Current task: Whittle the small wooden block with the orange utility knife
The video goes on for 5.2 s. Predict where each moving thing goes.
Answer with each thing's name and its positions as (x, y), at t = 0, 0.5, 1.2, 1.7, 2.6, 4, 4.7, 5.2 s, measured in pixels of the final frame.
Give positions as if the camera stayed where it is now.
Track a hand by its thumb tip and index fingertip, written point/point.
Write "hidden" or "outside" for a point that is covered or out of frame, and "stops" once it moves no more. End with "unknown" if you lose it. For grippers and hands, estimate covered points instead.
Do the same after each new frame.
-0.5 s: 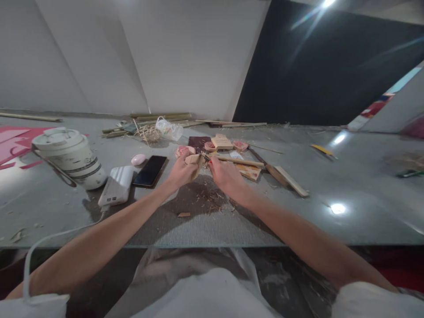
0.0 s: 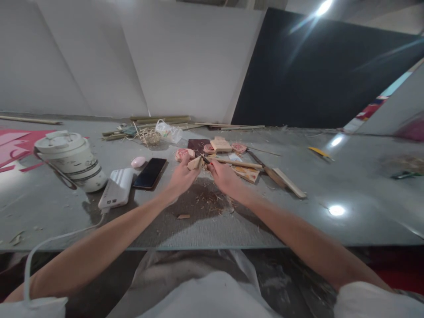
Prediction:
small wooden block: (195, 163) (198, 166) (204, 170) (206, 172) (197, 182) stops
orange utility knife: (208, 162) (212, 162) (222, 164) (222, 163) (218, 165) (215, 174) stops
right hand: (209, 165)/(209, 169) (209, 165)/(208, 168) (214, 162)/(220, 171) (213, 162)/(219, 170) (209, 168)/(219, 173) (213, 174)/(216, 176) stops

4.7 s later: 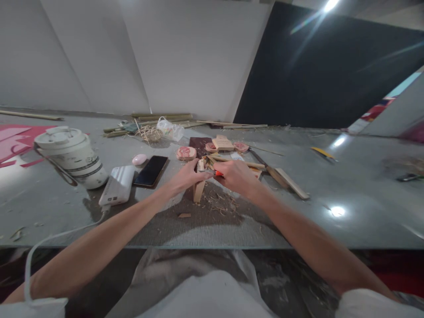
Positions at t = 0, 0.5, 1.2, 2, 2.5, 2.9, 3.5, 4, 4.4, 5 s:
small wooden block: (199, 183) (200, 183) (200, 183) (200, 184) (200, 184) (201, 180) (204, 171) (213, 166) (196, 160) (197, 170)
orange utility knife: (218, 174) (219, 174) (218, 173) (218, 173) (218, 173) (218, 171) (218, 168) (233, 143) (224, 148) (216, 168)
left hand: (213, 174)/(210, 166) (214, 175)/(210, 169) (212, 173)/(206, 170) (212, 172)/(200, 174) (212, 171)/(198, 173) (214, 172)/(206, 162) (209, 187)/(206, 169) (218, 186)/(214, 167) (201, 173)/(198, 153) (202, 184)/(195, 157)
right hand: (216, 174)/(220, 177) (216, 174)/(221, 177) (215, 172)/(222, 177) (216, 171)/(221, 176) (215, 170)/(220, 176) (216, 169)/(220, 173) (216, 168)/(220, 172) (230, 143)/(233, 149) (214, 145)/(223, 156) (214, 166)/(216, 173)

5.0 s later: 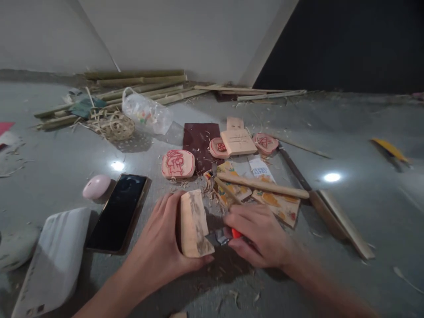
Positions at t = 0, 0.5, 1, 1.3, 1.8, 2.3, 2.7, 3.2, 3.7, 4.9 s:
small wooden block: (195, 224) (198, 234) (204, 250) (202, 236) (204, 252) (197, 233) (228, 300) (200, 244) (206, 260) (195, 227)
orange utility knife: (232, 234) (235, 246) (241, 239) (248, 227) (244, 244) (240, 248) (271, 199) (240, 261) (275, 200) (247, 242)
left hand: (204, 249)/(191, 196) (211, 267)/(196, 201) (218, 297)/(206, 222) (209, 261)/(198, 206) (218, 294)/(208, 228) (210, 264)/(195, 205) (225, 317)/(218, 241) (219, 283)/(200, 210) (217, 293)/(206, 225) (204, 252)/(189, 202)
right hand: (228, 240)/(231, 235) (232, 258)/(235, 247) (239, 244)/(241, 229) (244, 233)/(243, 227) (246, 241)/(246, 228) (234, 267)/(236, 249) (259, 212)/(257, 210) (236, 281)/(238, 260) (268, 209)/(261, 208) (240, 260)/(244, 243)

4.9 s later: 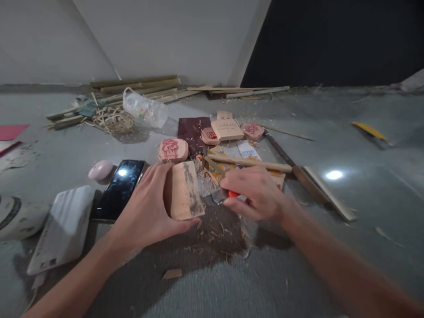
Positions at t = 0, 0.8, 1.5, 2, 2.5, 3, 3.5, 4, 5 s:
small wooden block: (185, 190) (203, 229) (186, 196) (190, 199) (186, 192) (191, 200) (194, 198) (192, 197) (186, 191)
orange utility knife: (229, 194) (253, 155) (224, 203) (226, 192) (242, 164) (223, 199) (233, 183) (224, 200) (199, 206)
left hand: (194, 212)/(180, 169) (209, 266)/(205, 202) (196, 220)/(183, 177) (198, 222)/(186, 174) (202, 223)/(186, 178) (199, 225)/(187, 177) (202, 222)/(186, 174) (205, 226)/(188, 171) (207, 213)/(195, 168)
right hand: (221, 203)/(228, 199) (243, 162)/(243, 167) (215, 210)/(226, 204) (217, 200)/(226, 197) (238, 169)/(240, 174) (216, 207)/(226, 204) (225, 186)/(230, 187) (218, 208)/(226, 205) (198, 214)/(201, 216)

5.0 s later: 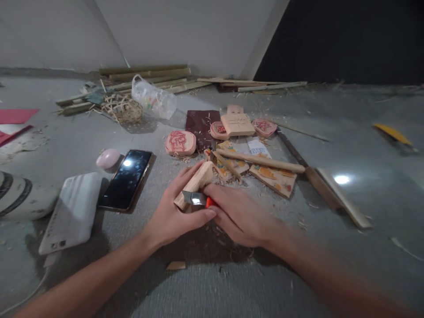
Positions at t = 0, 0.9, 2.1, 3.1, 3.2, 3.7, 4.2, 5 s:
small wooden block: (195, 185) (187, 182) (186, 185) (192, 185) stops
orange utility knife: (207, 201) (208, 197) (220, 180) (213, 204) (212, 203) (211, 203) (211, 198) (213, 197)
left hand: (216, 209)/(204, 162) (211, 200)/(200, 161) (207, 195)/(202, 161) (211, 208)/(202, 160) (209, 205)/(201, 159) (211, 204)/(203, 162) (212, 196)/(205, 163) (216, 196)/(204, 163)
right hand: (206, 209)/(208, 211) (211, 202)/(204, 197) (222, 185)/(216, 181) (212, 208)/(211, 207) (214, 207)/(210, 206) (216, 209)/(210, 206) (216, 205)/(210, 200) (216, 204)/(209, 193)

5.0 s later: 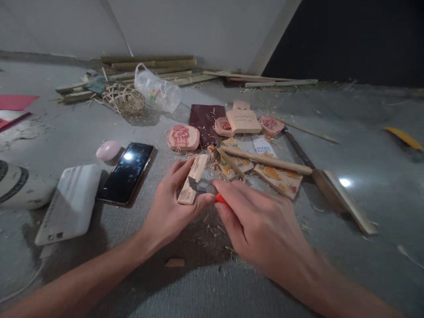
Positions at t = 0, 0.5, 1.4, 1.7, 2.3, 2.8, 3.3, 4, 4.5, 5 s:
small wooden block: (193, 179) (192, 179) (203, 194) (204, 194) (193, 185) (198, 194) (197, 194) (188, 210) (188, 212) (190, 214)
orange utility knife: (217, 195) (217, 194) (235, 200) (230, 201) (234, 188) (235, 183) (229, 194) (222, 198) stops
left hand: (221, 196)/(209, 159) (220, 195)/(209, 159) (214, 206)/(215, 170) (215, 207)/(215, 169) (208, 196)/(209, 163) (201, 182)/(206, 179) (206, 200)/(215, 163) (210, 213)/(208, 194) (215, 205)/(212, 194) (214, 199)/(212, 191)
right hand: (220, 203)/(213, 191) (220, 202)/(213, 192) (218, 200)/(213, 192) (223, 200)/(217, 198) (224, 190)/(223, 186) (223, 184)/(223, 180) (213, 197)/(209, 177) (215, 206)/(215, 201) (221, 210)/(218, 208) (221, 206)/(216, 202)

